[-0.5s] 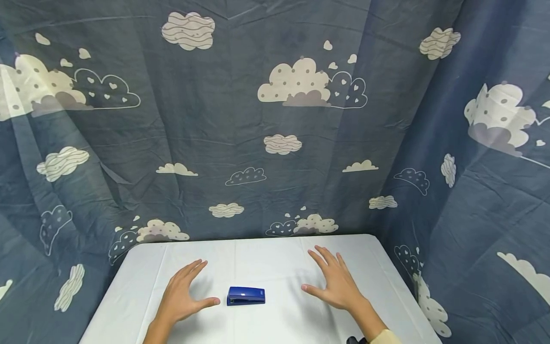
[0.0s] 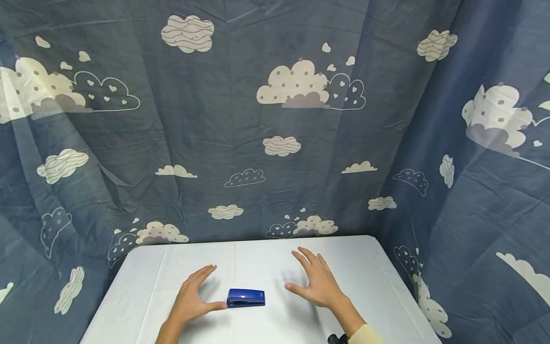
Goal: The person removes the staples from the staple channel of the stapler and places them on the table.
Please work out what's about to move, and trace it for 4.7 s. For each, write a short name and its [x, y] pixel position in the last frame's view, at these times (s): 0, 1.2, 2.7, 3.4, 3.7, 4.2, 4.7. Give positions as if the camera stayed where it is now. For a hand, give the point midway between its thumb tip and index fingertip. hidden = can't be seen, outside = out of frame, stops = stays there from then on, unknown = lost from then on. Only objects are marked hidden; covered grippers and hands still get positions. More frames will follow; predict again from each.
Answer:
left hand: [230, 283] [241, 291] stops
right hand: [297, 265] [262, 279] [248, 292] [253, 288] [258, 285] [265, 283] [273, 283]

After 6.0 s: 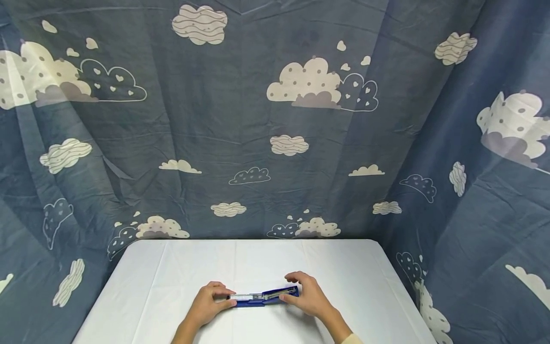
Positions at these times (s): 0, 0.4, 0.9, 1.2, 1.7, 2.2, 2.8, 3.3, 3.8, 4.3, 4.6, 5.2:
blue stapler: [259, 301] [258, 301] [252, 303] [251, 303] [250, 304] [246, 304] [245, 304] [250, 304] [254, 302] stops
silver staple strip: [246, 297] [246, 297] [246, 297] [246, 297] [246, 297] [246, 298] [246, 297] [248, 295] [260, 290] [274, 286] [285, 284] [304, 286]
right hand: [290, 284] [278, 284] [262, 296] [263, 298] [262, 299] [258, 297] [256, 293] [259, 291] [270, 287] [284, 283] [294, 281] [313, 284]

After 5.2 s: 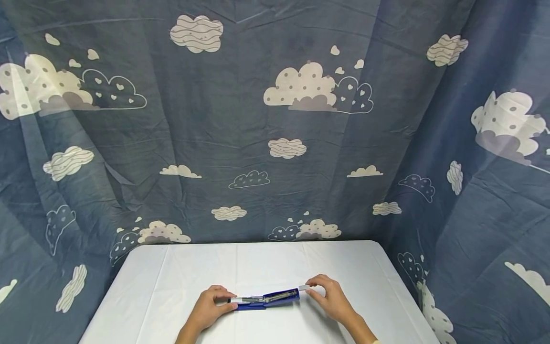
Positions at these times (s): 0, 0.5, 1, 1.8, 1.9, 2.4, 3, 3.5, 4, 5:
right hand: [313, 286] [316, 292] [316, 293] [317, 295] [317, 295] [318, 295] [324, 282] [309, 274] [289, 274] [258, 290]

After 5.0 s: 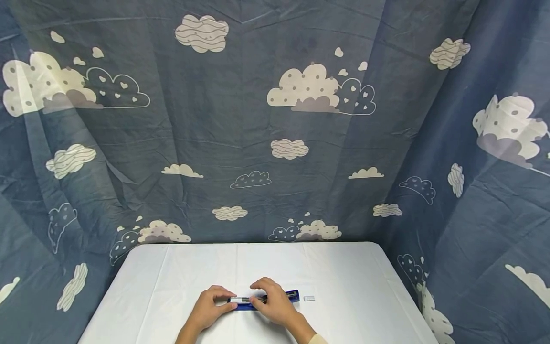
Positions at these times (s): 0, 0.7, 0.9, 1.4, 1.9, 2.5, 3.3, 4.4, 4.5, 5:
silver staple strip: [236, 300] [236, 300] [236, 300] [236, 300] [237, 300] [235, 300] [235, 300] [252, 290] [255, 287] [267, 283]
right hand: [259, 290] [250, 300] [251, 301] [252, 302] [250, 303] [247, 299] [246, 297] [262, 286] [265, 284] [278, 280]

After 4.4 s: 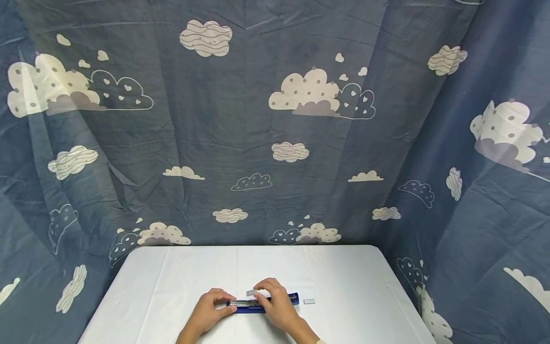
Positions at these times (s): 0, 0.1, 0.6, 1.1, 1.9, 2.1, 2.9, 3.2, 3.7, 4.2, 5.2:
silver staple strip: [252, 292] [255, 290] [267, 285] [278, 283] [300, 279] [305, 279] [318, 287] [321, 288] [325, 296] stops
right hand: [262, 288] [266, 286] [279, 283] [289, 280] [310, 276] [315, 277] [328, 284] [331, 286] [333, 292] [332, 294] [330, 297]

